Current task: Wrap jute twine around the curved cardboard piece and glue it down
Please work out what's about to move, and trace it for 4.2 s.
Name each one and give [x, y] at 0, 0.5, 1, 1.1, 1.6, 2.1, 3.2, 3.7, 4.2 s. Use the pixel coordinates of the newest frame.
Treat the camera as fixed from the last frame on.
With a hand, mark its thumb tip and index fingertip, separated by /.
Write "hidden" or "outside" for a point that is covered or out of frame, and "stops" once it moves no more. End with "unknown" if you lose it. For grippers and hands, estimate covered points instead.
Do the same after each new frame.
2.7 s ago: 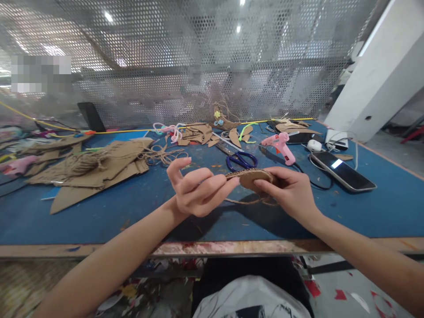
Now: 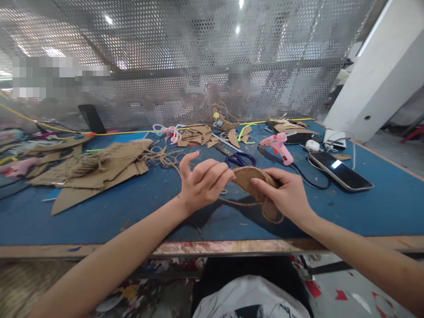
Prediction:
curved cardboard piece: [254, 179] [258, 171] [261, 171] [261, 171] [260, 172] [259, 174] [260, 205] stops
jute twine strand: [245, 204] [248, 195] [244, 191] [244, 191] [244, 192] [251, 186] [239, 192] [240, 190] [237, 186]
pink hot glue gun: [278, 146] [278, 146] [278, 146] [278, 146] [278, 146] [278, 146] [278, 144] [301, 149] hidden
left hand: [232, 174]/[231, 176] [240, 182]/[237, 184] [219, 160]/[210, 161] [218, 162]/[207, 158] [217, 155]/[223, 162] [248, 192]/[248, 200] [234, 178]/[235, 172] [243, 194]/[243, 184] [236, 183]/[234, 185]
right hand: [253, 180]/[252, 180] [258, 169]/[257, 171] [260, 165]/[261, 167] [258, 166]/[260, 167] [256, 167]/[263, 171] [257, 161]/[260, 170] [273, 151]/[281, 151] [293, 156]/[289, 160] unknown

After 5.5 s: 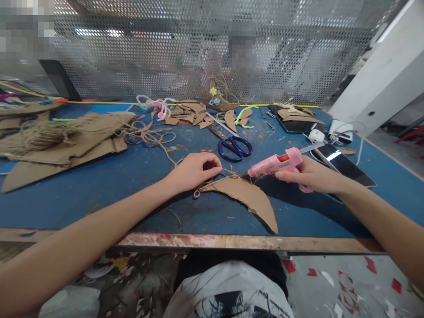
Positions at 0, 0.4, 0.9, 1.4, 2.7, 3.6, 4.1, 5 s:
curved cardboard piece: [248, 194] [249, 194] [248, 194] [247, 194] [247, 196] [242, 150] [251, 98] [218, 116]
jute twine strand: [223, 173] [224, 173] [224, 172] [224, 171] [223, 181] [219, 150] [230, 113] [234, 140]
pink hot glue gun: [278, 164] [282, 164] [291, 164] [295, 164] [286, 116] [294, 120] stops
left hand: [223, 169]/[219, 173] [223, 169]/[219, 173] [223, 169]/[218, 173] [223, 168]/[218, 172] [225, 169]/[219, 174] [218, 163]/[215, 141] [232, 133]/[224, 101] [236, 148]/[234, 134]
right hand: [273, 177]/[258, 173] [276, 176]/[259, 175] [284, 180]/[271, 177] [288, 182]/[279, 180] [269, 129]/[277, 133] [311, 120]/[327, 110] [228, 126]/[233, 131] [239, 130]/[245, 138]

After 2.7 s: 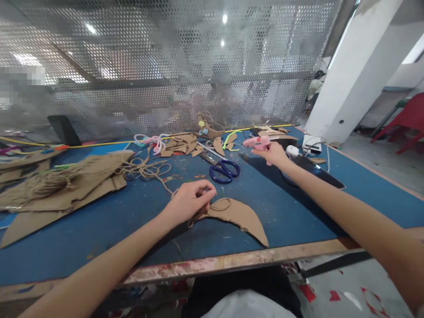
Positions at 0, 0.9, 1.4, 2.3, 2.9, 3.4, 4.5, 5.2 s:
curved cardboard piece: [240, 215] [229, 175] [228, 139] [207, 151] [217, 142] [228, 156] [225, 160] [224, 161]
jute twine strand: [217, 204] [211, 177] [214, 151] [222, 168] [226, 152] [226, 179] [225, 184] [224, 187]
left hand: [218, 193]/[214, 198] [212, 189]/[206, 171] [219, 163]/[209, 142] [224, 174]/[221, 162] [220, 158]/[215, 143] [220, 159]/[223, 155] [216, 162]/[218, 157] [216, 164]/[216, 159]
right hand: [252, 152]/[260, 154] [281, 142]/[291, 134] [212, 162]/[218, 163] [224, 161]/[230, 165] [231, 155]/[235, 152] [239, 149]/[242, 151] [233, 156]/[237, 157] [232, 159]/[236, 158]

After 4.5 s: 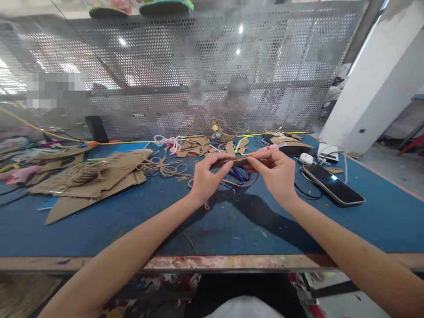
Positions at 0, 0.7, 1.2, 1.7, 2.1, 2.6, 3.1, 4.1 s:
left hand: [231, 163]/[233, 159] [231, 165]/[231, 160] [233, 166]/[231, 161] [235, 170]/[233, 163] [234, 168]/[234, 165] [236, 171]/[237, 166] [233, 168]/[232, 163] [237, 170]/[237, 166]
right hand: [249, 158]/[252, 159] [247, 161]/[251, 161] [246, 162]/[250, 162] [245, 164]/[249, 164] [244, 166]/[248, 165] [247, 169]/[250, 168] [250, 161]/[255, 162] [247, 165]/[252, 165]

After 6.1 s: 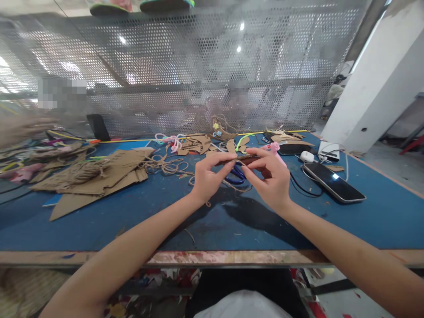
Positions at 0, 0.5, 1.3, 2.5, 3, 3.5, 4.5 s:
curved cardboard piece: [241, 158] [241, 160] [238, 158] [235, 166] [233, 165] [227, 165] [243, 155]
jute twine strand: [238, 189] [236, 188] [236, 186] [230, 188] [232, 200] [236, 185] [220, 161]
left hand: [234, 163]/[237, 158] [236, 164]/[237, 162] [223, 149]/[221, 148] [220, 147]/[220, 147] [234, 159]/[232, 162] [219, 157]/[228, 155] [220, 147]/[220, 163]
right hand: [245, 169]/[247, 170] [243, 170]/[245, 172] [245, 159]/[250, 157] [236, 173]/[246, 177] [236, 166]/[238, 166] [238, 174]/[238, 171] [258, 151]/[255, 152]

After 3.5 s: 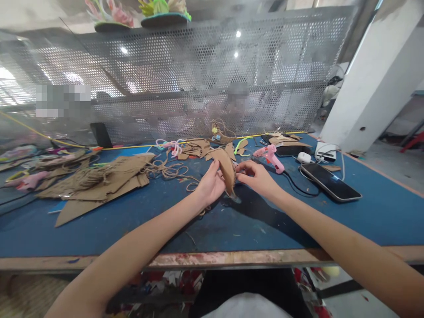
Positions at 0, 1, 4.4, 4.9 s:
curved cardboard piece: [226, 168] [240, 158] [220, 171] [220, 172]
jute twine strand: [235, 187] [219, 164] [202, 185] [202, 185]
left hand: [218, 161]/[226, 159] [218, 151]/[218, 166] [209, 155]/[193, 163] [208, 155]/[193, 162]
right hand: [236, 176]/[236, 174] [254, 153]/[253, 155] unknown

